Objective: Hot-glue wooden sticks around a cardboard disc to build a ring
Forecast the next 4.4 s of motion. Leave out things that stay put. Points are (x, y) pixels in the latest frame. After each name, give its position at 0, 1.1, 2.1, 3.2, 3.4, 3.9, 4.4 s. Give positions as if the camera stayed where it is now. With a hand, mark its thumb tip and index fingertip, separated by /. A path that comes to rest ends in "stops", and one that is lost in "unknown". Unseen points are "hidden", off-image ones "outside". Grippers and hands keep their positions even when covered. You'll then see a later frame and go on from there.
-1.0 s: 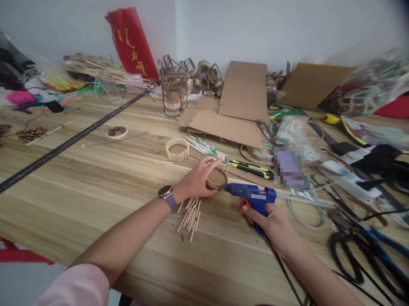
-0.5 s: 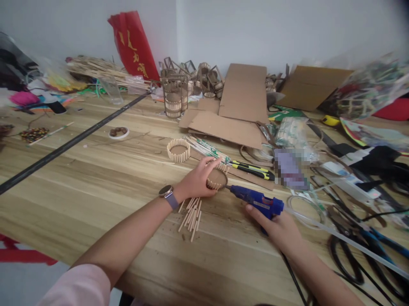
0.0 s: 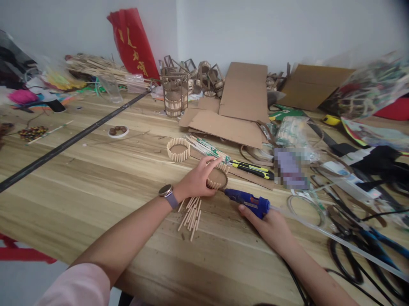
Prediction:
blue hot glue gun: (252, 202) (251, 202) (262, 205) (241, 216) stops
right hand: (241, 205)/(239, 211) (240, 204)/(237, 205) (253, 203)/(248, 215) (185, 237)/(188, 236) (181, 241)/(186, 238) (204, 228)/(201, 236) (225, 187)/(225, 187)

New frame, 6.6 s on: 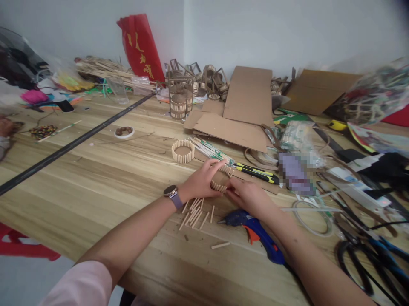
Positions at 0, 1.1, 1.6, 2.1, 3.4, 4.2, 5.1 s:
blue hot glue gun: (249, 222) (251, 219) (267, 202) hidden (254, 201) (246, 203) (247, 204)
left hand: (224, 196)/(227, 160) (219, 194)/(225, 157) (218, 193)/(225, 158) (218, 192)/(224, 157) (212, 192)/(218, 157) stops
right hand: (227, 190)/(227, 191) (263, 242)/(264, 240) (271, 216)/(275, 235) unknown

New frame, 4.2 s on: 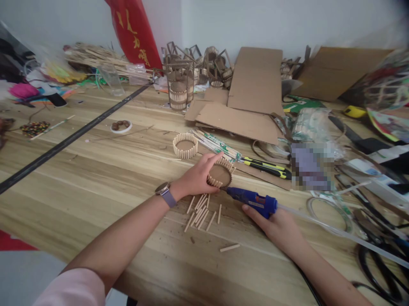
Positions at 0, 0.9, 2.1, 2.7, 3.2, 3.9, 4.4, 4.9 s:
blue hot glue gun: (257, 201) (258, 203) (279, 191) (275, 192) stops
short wooden stick: (219, 213) (219, 213) (219, 213) (227, 208) (234, 203) (226, 183) (224, 186) (224, 186)
right hand: (244, 205)/(238, 202) (245, 205)/(238, 203) (276, 194)/(293, 216) (223, 216)/(211, 213) (235, 205)/(229, 207) (225, 187)/(226, 192) stops

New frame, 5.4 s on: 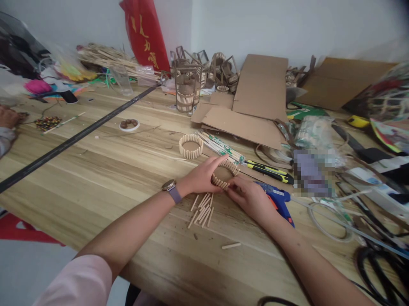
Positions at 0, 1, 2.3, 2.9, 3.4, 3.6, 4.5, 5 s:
blue hot glue gun: (277, 195) (277, 195) (281, 195) (276, 198) (269, 210) (267, 209) (264, 208) (263, 208)
right hand: (229, 189)/(229, 193) (229, 188)/(226, 189) (286, 203)/(289, 220) (268, 212)/(261, 213) (257, 214)/(259, 227) (256, 212)/(257, 225) (253, 210)/(254, 221) (253, 211)/(253, 219)

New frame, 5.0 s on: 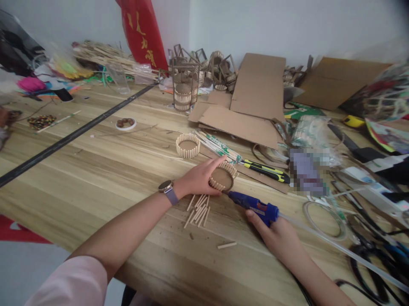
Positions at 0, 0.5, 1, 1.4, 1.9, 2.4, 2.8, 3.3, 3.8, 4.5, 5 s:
blue hot glue gun: (259, 207) (259, 208) (259, 207) (260, 207) (282, 197) (279, 197) stops
short wooden stick: (227, 246) (227, 246) (227, 246) (227, 246) (227, 246) (227, 246) (227, 246) (228, 215) (228, 193) (227, 189) (226, 190)
right hand: (248, 210)/(249, 218) (248, 210)/(248, 218) (248, 210)/(247, 216) (248, 210)/(247, 215) (268, 197)/(263, 203) (275, 203)/(287, 222) (238, 243)/(228, 241) (236, 231)/(223, 228) (229, 194)/(227, 196) (228, 190)/(225, 191) (227, 190)/(225, 192)

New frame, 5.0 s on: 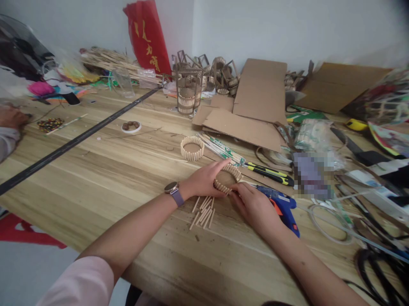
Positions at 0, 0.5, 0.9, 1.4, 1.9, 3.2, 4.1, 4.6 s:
blue hot glue gun: (281, 201) (281, 201) (281, 201) (282, 201) (285, 203) (280, 204) (267, 210) (265, 210)
right hand: (232, 192)/(229, 194) (231, 192)/(229, 194) (233, 192)/(230, 190) (278, 204)/(289, 213) (280, 212)/(285, 217) (268, 208)/(266, 222) (254, 213)/(247, 210) (252, 212)/(248, 210)

